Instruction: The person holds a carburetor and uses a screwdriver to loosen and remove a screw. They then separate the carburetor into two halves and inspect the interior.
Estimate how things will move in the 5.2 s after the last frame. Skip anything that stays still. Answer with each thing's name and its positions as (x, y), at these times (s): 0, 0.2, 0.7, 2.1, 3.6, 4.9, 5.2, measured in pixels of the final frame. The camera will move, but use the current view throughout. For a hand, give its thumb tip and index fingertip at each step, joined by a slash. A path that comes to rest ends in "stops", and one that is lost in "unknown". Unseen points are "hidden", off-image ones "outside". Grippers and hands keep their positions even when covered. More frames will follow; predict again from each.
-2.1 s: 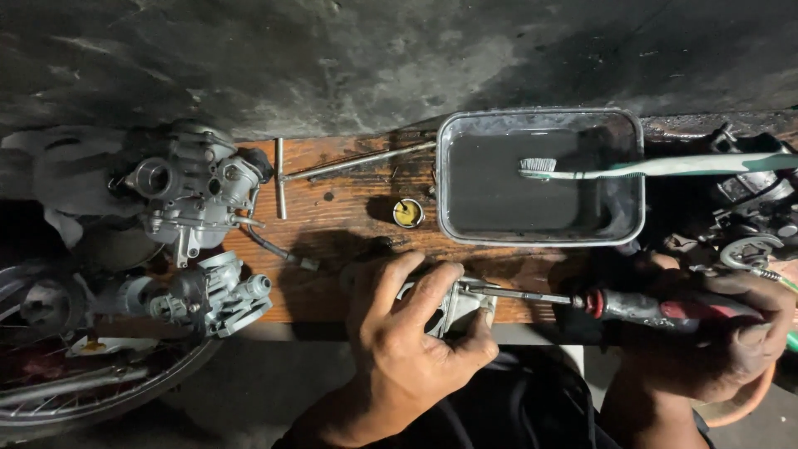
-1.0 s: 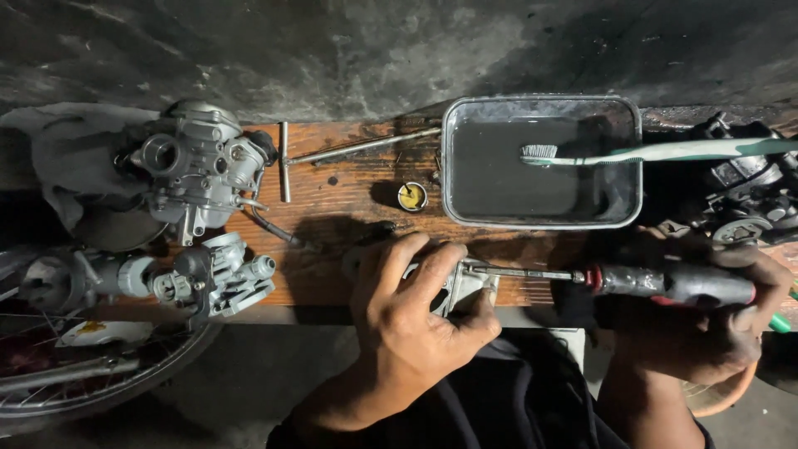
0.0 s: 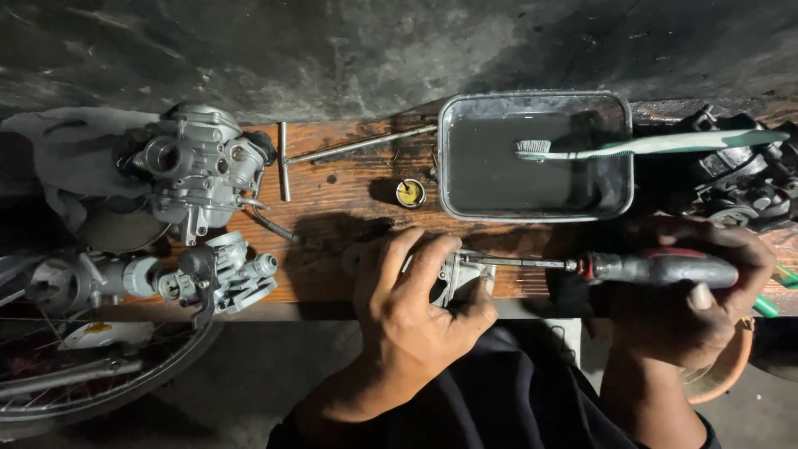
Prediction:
right hand: (700, 290)/(710, 244) (693, 278)/(707, 251) (720, 279)/(698, 246) (696, 276)/(711, 254) (717, 276)/(694, 263) (696, 294)/(705, 248) (710, 275)/(705, 260)

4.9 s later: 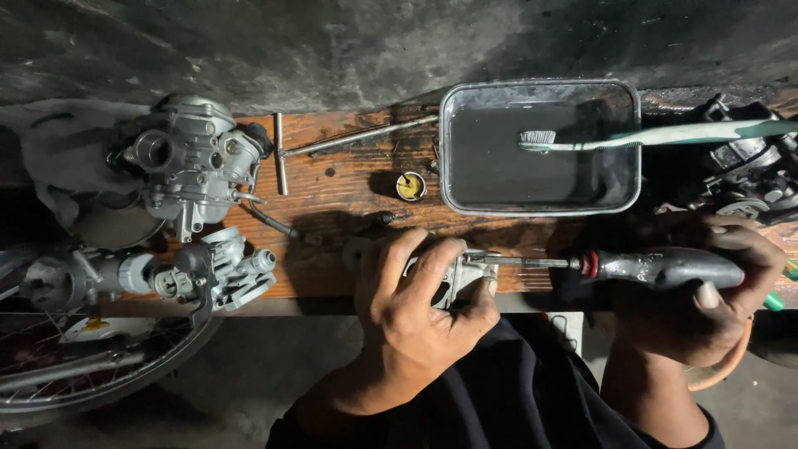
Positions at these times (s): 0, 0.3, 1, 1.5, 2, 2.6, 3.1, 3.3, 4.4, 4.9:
right hand: (705, 291)/(715, 244) (720, 272)/(714, 255) (708, 293)/(709, 249) (721, 273)/(710, 254) (707, 292)/(715, 250) (705, 262)/(705, 262) (699, 281)/(721, 241) (703, 274)/(716, 247) (705, 279)/(718, 247) (720, 281)/(699, 252)

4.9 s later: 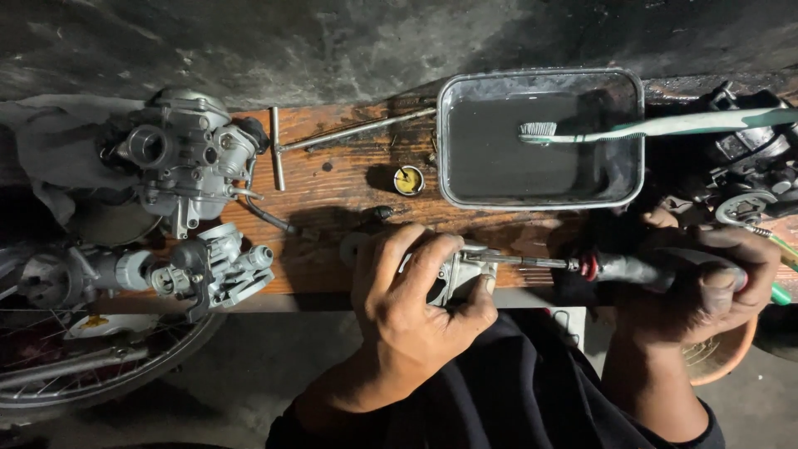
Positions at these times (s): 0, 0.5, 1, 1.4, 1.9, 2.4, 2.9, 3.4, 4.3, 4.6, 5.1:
right hand: (724, 275)/(703, 246) (711, 278)/(723, 240) (733, 285)/(709, 246) (704, 279)/(723, 241) (723, 281)/(710, 254) (711, 267)/(725, 255) (726, 272)/(705, 259) (710, 275)/(717, 247) (704, 275)/(730, 238) (723, 269)/(717, 242) (725, 290)/(728, 234)

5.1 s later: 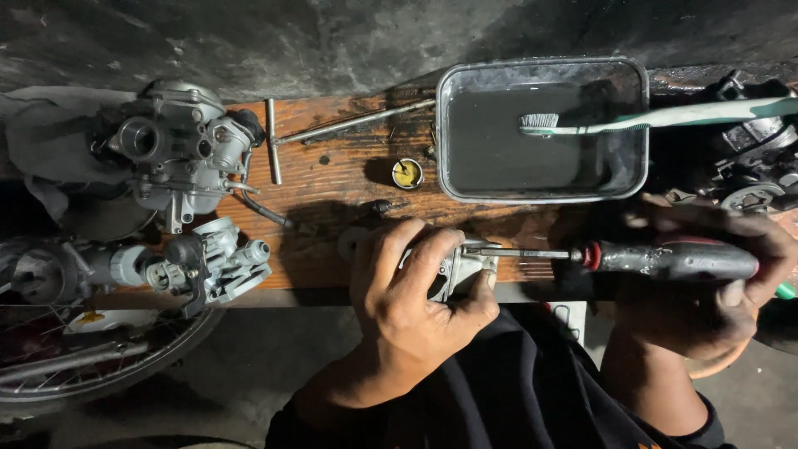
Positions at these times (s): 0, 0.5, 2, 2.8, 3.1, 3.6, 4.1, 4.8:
right hand: (729, 285)/(732, 228) (731, 272)/(725, 235) (747, 276)/(720, 243) (728, 259)/(725, 237) (739, 274)/(720, 246) (712, 271)/(725, 236) (747, 272)/(719, 250) (719, 265)/(729, 235)

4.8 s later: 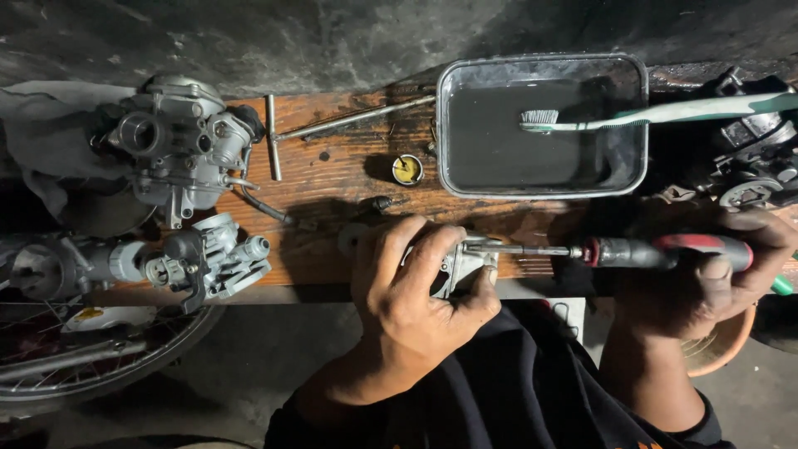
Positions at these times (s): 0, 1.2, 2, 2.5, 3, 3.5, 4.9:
right hand: (718, 259)/(728, 230) (721, 257)/(720, 230) (712, 264)/(727, 226) (725, 260)/(714, 236) (702, 268)/(723, 228) (729, 265)/(712, 236) (692, 226)/(719, 240)

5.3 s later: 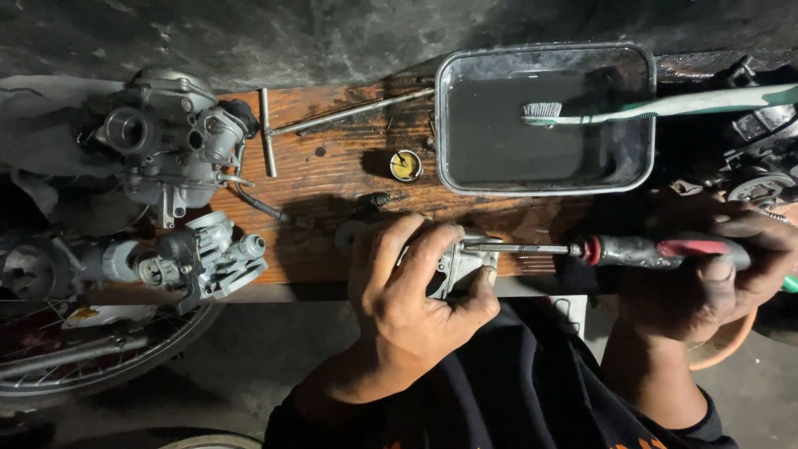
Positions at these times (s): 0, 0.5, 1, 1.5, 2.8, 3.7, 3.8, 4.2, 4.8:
red and gray screwdriver: (608, 251) (608, 252) (608, 247) (609, 250) (612, 247) (610, 249) (611, 249) (611, 251) (628, 229)
left hand: (481, 264)/(458, 233) (477, 265)/(455, 235) (478, 265)/(456, 233) (475, 267)/(455, 234) (478, 265)/(459, 233) (477, 267)/(455, 234) (478, 268)/(455, 234) (478, 267)/(456, 234) (471, 333)/(454, 213)
right hand: (715, 255)/(724, 234) (741, 267)/(713, 229) (715, 256)/(720, 226) (737, 256)/(702, 234) (708, 262)/(728, 214) (709, 259)/(693, 236) (713, 259)/(708, 234) (723, 260)/(700, 238) (710, 218)/(755, 231)

